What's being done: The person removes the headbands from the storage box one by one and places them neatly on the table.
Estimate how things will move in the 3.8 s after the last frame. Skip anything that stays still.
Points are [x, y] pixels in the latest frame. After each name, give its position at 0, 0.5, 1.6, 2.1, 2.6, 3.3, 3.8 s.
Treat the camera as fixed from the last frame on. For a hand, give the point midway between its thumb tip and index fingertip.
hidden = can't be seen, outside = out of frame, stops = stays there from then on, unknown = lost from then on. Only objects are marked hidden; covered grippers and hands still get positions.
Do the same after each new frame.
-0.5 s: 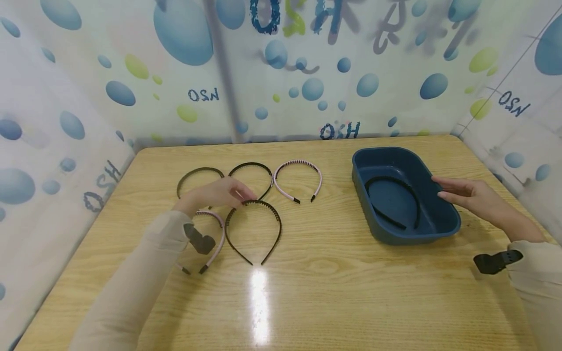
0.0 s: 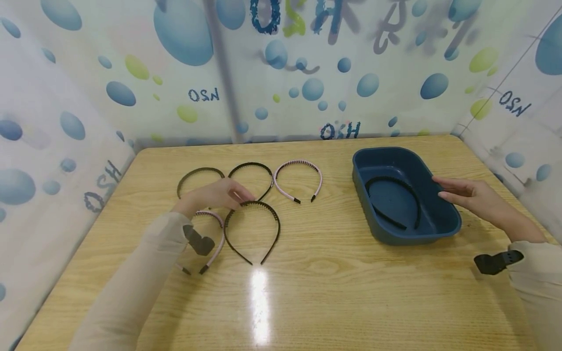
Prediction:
left hand: [242, 204] [242, 205] [243, 206] [254, 198] [278, 193] [318, 183] [347, 182]

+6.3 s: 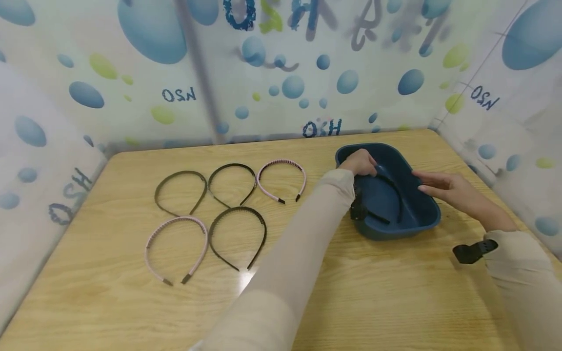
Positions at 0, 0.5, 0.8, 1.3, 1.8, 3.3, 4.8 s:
thick black ridged headband: [377, 198] [377, 198] [377, 198] [377, 198] [379, 199] [374, 188] [347, 166]
left hand: [373, 170] [365, 172] [364, 169] [360, 169] [360, 168] [358, 153] [334, 135]

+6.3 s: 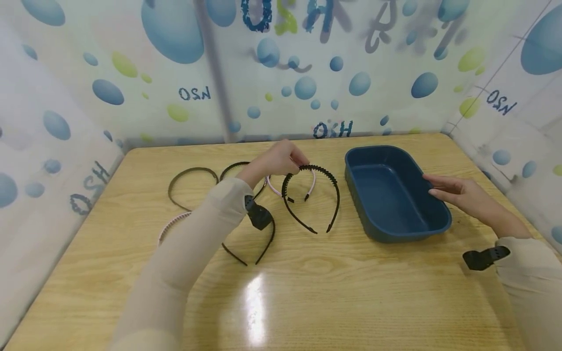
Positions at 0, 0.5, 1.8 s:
thick black ridged headband: [311, 197] [307, 216] [305, 233]
left hand: [299, 168] [295, 184] [294, 201]

